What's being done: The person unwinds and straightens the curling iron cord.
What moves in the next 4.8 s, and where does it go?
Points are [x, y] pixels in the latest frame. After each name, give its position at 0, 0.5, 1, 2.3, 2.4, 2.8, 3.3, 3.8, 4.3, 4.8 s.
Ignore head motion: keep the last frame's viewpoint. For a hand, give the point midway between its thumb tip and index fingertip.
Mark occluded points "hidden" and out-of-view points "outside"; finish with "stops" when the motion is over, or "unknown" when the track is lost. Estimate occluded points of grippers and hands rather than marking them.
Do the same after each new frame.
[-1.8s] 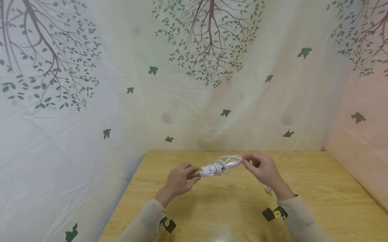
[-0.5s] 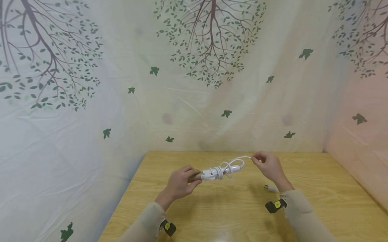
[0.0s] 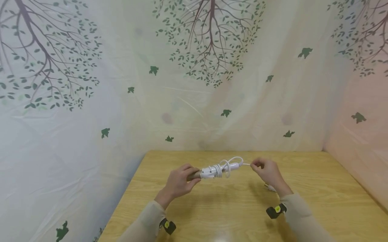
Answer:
right hand: [252, 165] [251, 173] [248, 182] [237, 197] [237, 195] [229, 186] [215, 185] [210, 188] [215, 189] [225, 184]

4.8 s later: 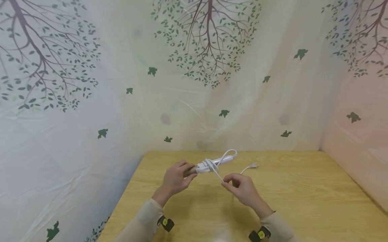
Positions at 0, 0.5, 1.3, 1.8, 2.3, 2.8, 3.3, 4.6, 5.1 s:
right hand: [223, 184] [228, 174] [242, 154] [244, 153] [246, 162] [248, 170] [247, 178] [239, 205] [238, 206]

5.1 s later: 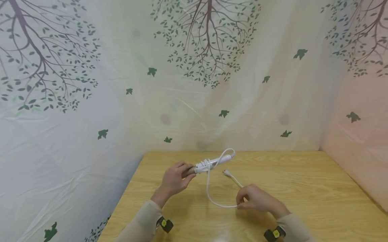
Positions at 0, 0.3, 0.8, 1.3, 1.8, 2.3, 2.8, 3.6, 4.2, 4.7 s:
white curling iron with cord: [208, 165] [208, 165] [207, 167] [208, 170] [209, 174] [209, 175] [210, 178] [207, 167] stops
left hand: [195, 172] [195, 172] [195, 174] [195, 176] [196, 179] [196, 180] [197, 182] [194, 173] stops
right hand: [238, 207] [240, 205] [246, 188] [254, 166] [263, 148] [267, 149] [276, 150] [264, 184] [253, 171] [239, 170]

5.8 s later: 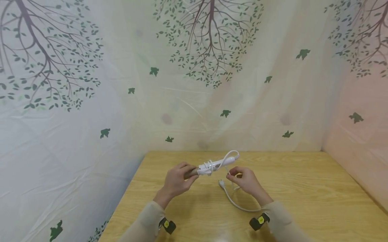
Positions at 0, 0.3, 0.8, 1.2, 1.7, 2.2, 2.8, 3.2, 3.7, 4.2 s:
white curling iron with cord: [211, 167] [209, 165] [208, 165] [207, 164] [206, 166] [206, 168] [210, 173] [209, 174] [210, 178] [209, 177]
left hand: [198, 173] [197, 172] [196, 172] [195, 171] [194, 173] [195, 176] [197, 179] stops
right hand: [228, 176] [229, 179] [232, 187] [238, 194] [241, 186] [243, 170] [252, 155] [258, 150] [261, 152] [259, 161]

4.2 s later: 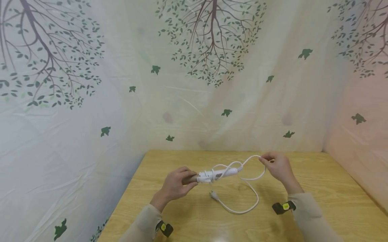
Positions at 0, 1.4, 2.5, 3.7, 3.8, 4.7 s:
white curling iron with cord: [211, 175] [204, 162] [202, 161] [207, 177] [207, 178] [207, 183]
left hand: [198, 180] [191, 170] [190, 169] [193, 181] [194, 182] [193, 185]
right hand: [261, 159] [257, 183] [256, 186] [274, 151] [276, 148] [279, 151]

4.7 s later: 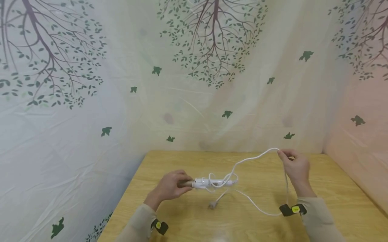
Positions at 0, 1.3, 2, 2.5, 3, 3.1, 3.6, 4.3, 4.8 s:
white curling iron with cord: [207, 183] [208, 167] [208, 164] [205, 160] [203, 161] [203, 160] [205, 166] [208, 176] [209, 179]
left hand: [193, 185] [195, 173] [195, 170] [193, 168] [191, 168] [191, 169] [192, 173] [195, 179] [196, 181]
right hand: [279, 152] [232, 170] [226, 175] [230, 184] [237, 184] [238, 182] [246, 169] [254, 153] [253, 154]

